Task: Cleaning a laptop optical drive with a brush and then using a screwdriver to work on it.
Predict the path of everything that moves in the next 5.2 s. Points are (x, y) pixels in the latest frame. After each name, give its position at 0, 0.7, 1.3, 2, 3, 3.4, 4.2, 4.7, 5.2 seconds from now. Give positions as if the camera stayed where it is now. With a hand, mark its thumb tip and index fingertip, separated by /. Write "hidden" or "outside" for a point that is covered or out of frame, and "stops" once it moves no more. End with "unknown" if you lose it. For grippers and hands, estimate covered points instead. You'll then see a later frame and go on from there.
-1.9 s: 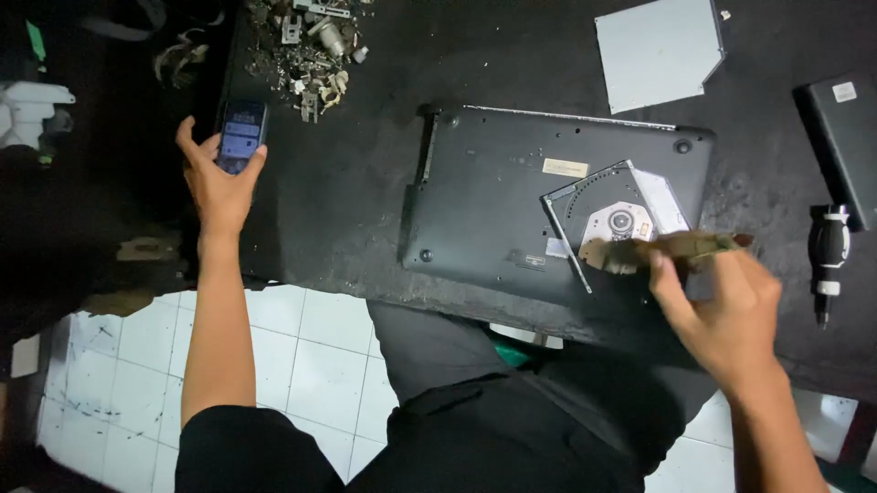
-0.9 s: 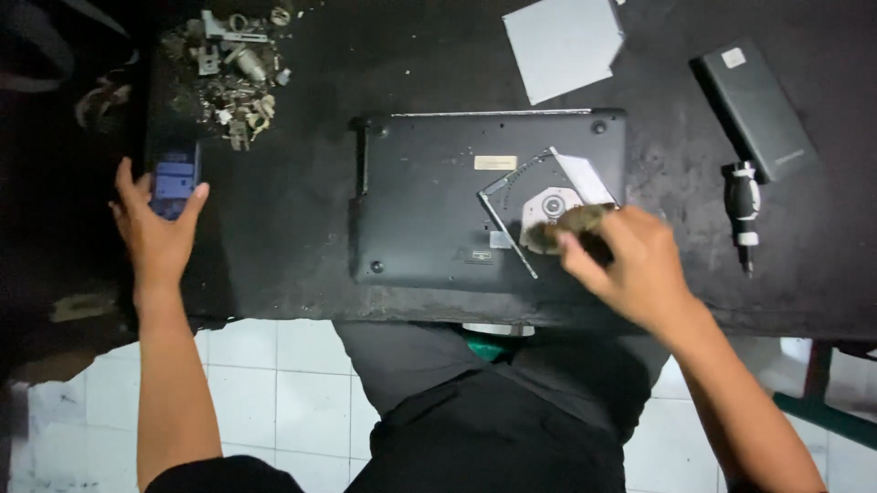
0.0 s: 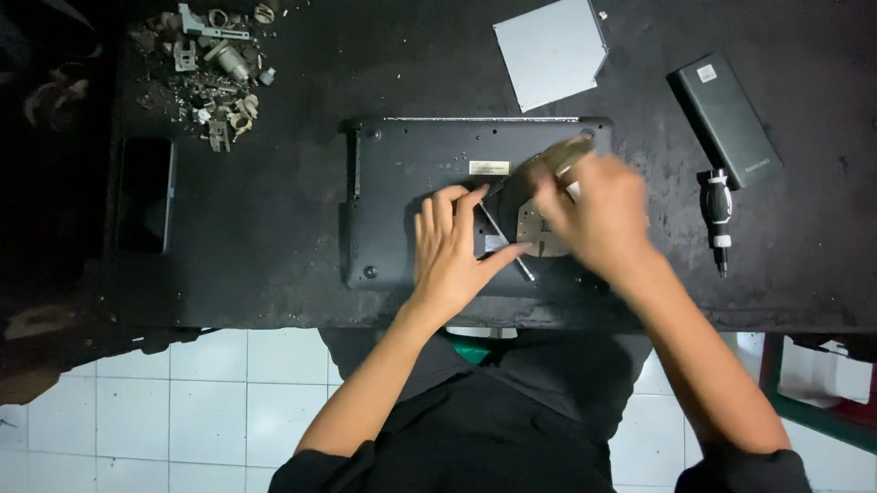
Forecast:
wooden-handled paintbrush: (551, 164) (558, 168) (645, 248) (656, 263) (641, 242) (552, 254) (637, 185) (628, 279) (644, 255)
laptop optical drive: (532, 222) (532, 222) (532, 222) (532, 222) (553, 222) stops
left hand: (523, 249)/(487, 192) (524, 248)/(486, 194) (525, 245)/(488, 193) (526, 245)/(488, 190) (503, 208)/(495, 182) (500, 204)/(504, 179) (515, 218)/(499, 170) (510, 218)/(491, 172) (510, 216)/(501, 169)
right hand: (535, 180)/(551, 177) (553, 178)/(570, 163) (617, 247)/(622, 251) (656, 252)/(645, 259) (632, 242)/(629, 228) (531, 260)/(531, 253) (626, 176)/(622, 171) (610, 279)/(613, 276) (629, 247)/(627, 239)

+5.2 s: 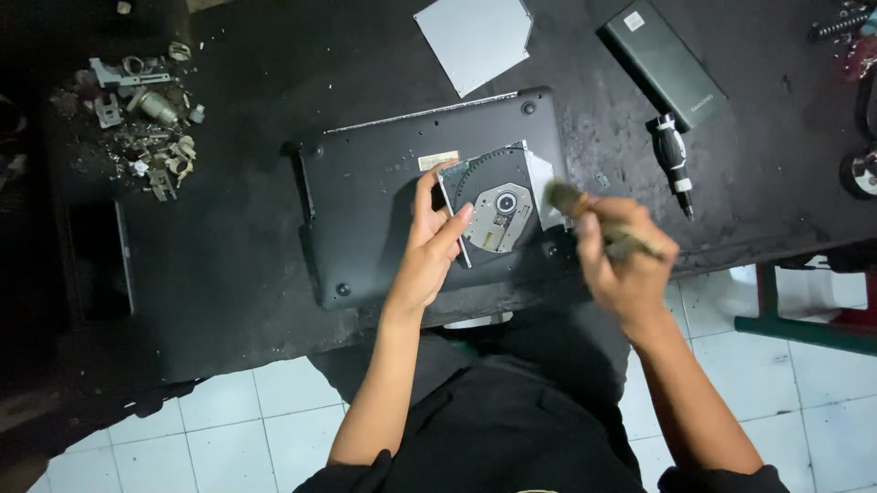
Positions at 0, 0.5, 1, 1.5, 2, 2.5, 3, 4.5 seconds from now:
wooden-handled paintbrush: (604, 220) (518, 259) (523, 191) (503, 247) (489, 195) (519, 260) (580, 218) (541, 271)
laptop optical drive: (499, 205) (499, 210) (493, 214) (494, 212) (495, 226) (496, 211) stops
left hand: (466, 208)/(448, 162) (433, 205)/(440, 182) (410, 190)/(456, 162) (406, 195)/(456, 168) (434, 197)/(443, 172) (448, 194)/(459, 163) (441, 196)/(456, 165) (431, 192)/(448, 165)
right hand: (588, 215)/(585, 208) (501, 267)/(497, 260) (503, 198)/(503, 185) (481, 269)/(489, 262) (493, 202)/(489, 196) (509, 267)/(508, 263) (542, 219)/(548, 214) (510, 267)/(513, 266)

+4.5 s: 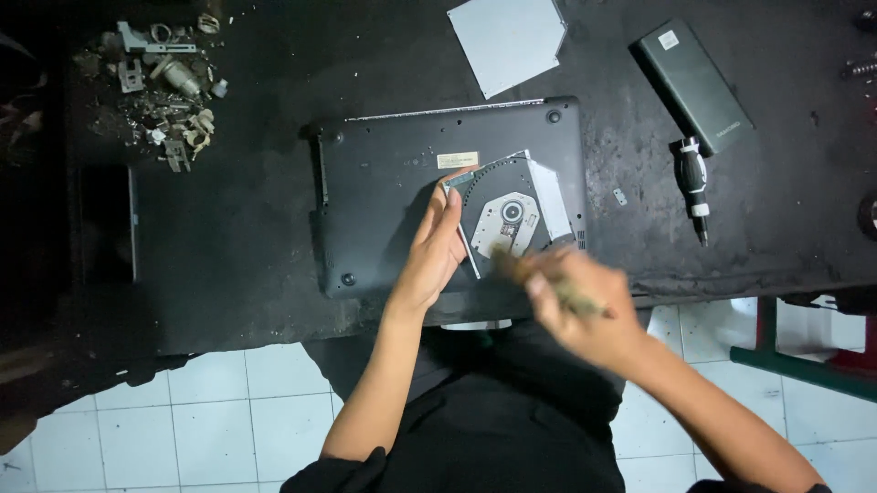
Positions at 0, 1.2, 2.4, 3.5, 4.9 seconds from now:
wooden-handled paintbrush: (551, 282) (520, 212) (597, 267) (524, 266) (546, 204)
left hand: (448, 192)/(467, 166) (438, 188)/(474, 160) (461, 190)/(467, 153) (420, 184)/(466, 154) (449, 188)/(464, 155)
right hand: (521, 276)/(523, 274) (505, 208)/(508, 197) (580, 256)/(578, 258) (504, 263)/(510, 263) (521, 201)/(525, 198)

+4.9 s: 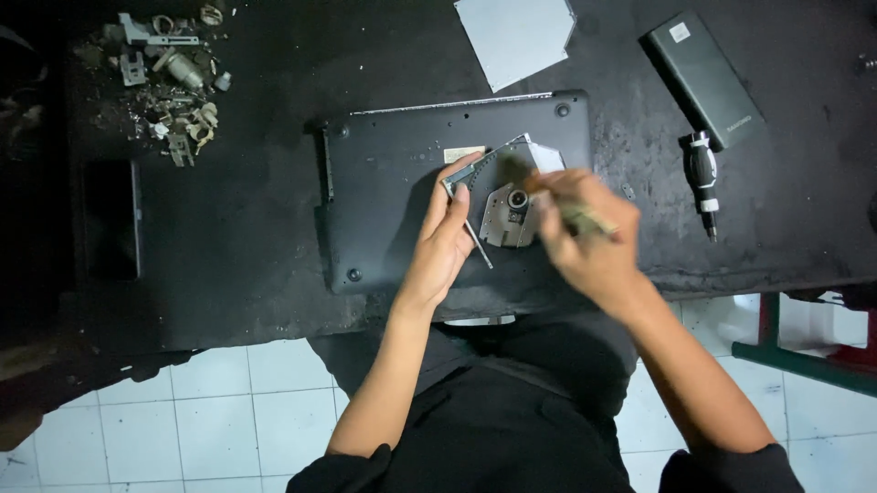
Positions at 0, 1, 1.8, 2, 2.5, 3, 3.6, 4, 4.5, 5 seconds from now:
wooden-handled paintbrush: (559, 200) (614, 237) (673, 259) (675, 248) (638, 205) stops
laptop optical drive: (510, 200) (512, 202) (517, 211) (518, 214) (531, 229) (497, 197) (499, 196) (502, 207) stops
left hand: (459, 183)/(474, 150) (462, 185)/(473, 150) (472, 193)/(489, 164) (475, 195)/(491, 168) (474, 203)/(469, 186) (415, 201)/(448, 146) (463, 194)/(449, 154) (477, 186)/(461, 161) stops
right hand: (533, 197)/(536, 194) (604, 227)/(603, 231) (670, 241)/(660, 255) (664, 222)/(674, 273) (658, 193)/(659, 188) (560, 214)/(553, 205) (582, 177)/(571, 172) (563, 188)/(551, 238) (562, 193)/(557, 242) (559, 190)/(540, 236)

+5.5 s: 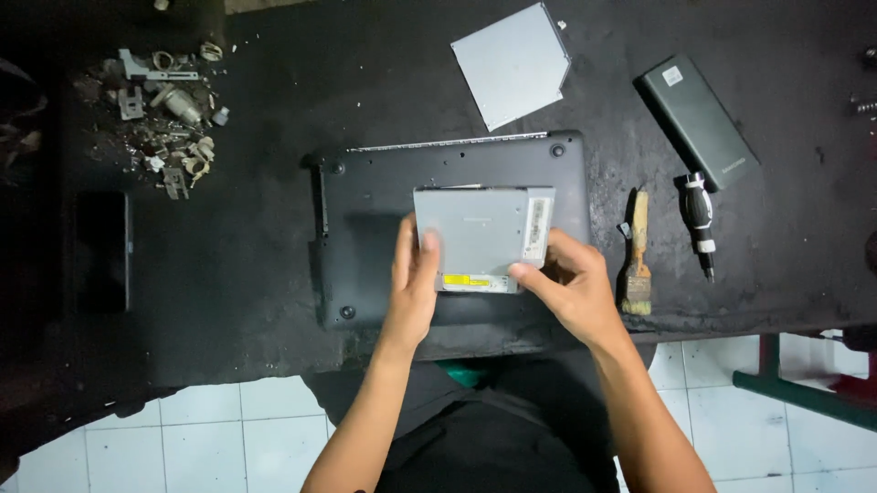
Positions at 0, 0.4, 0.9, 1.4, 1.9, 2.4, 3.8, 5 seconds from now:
laptop optical drive: (481, 238) (489, 258) (491, 234) (494, 239) (506, 241) (704, 60) (582, 187) (504, 238)
left hand: (431, 230)/(418, 205) (360, 239)/(451, 209) (455, 241)/(454, 208) (494, 257)/(470, 228) (497, 261)/(483, 230) (497, 273)/(502, 267) (489, 264)/(496, 246) (487, 255)/(467, 235)
right hand: (508, 268)/(512, 256) (540, 233)/(531, 251) (576, 236)/(546, 257) (536, 236)/(546, 268) (542, 242)/(555, 254) (752, 72)/(758, 99) (654, 141)/(638, 144) (500, 228)/(552, 169)

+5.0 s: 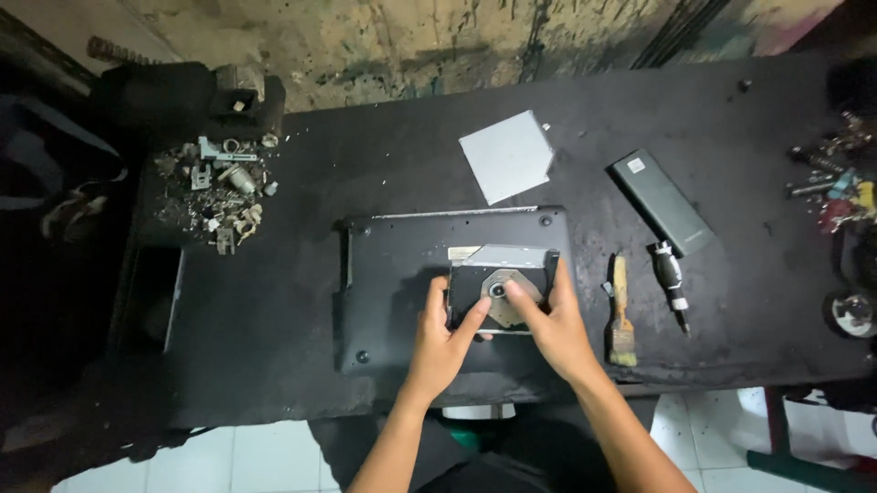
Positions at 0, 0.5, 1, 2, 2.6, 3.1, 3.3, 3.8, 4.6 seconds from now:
right hand: (499, 280)/(541, 235) (507, 289)/(524, 241) (511, 288)/(532, 237) (507, 288)/(529, 240) (475, 318)/(552, 248) (480, 302)/(552, 234) (477, 307)/(546, 233) (479, 306)/(545, 232) (514, 285)/(544, 235)

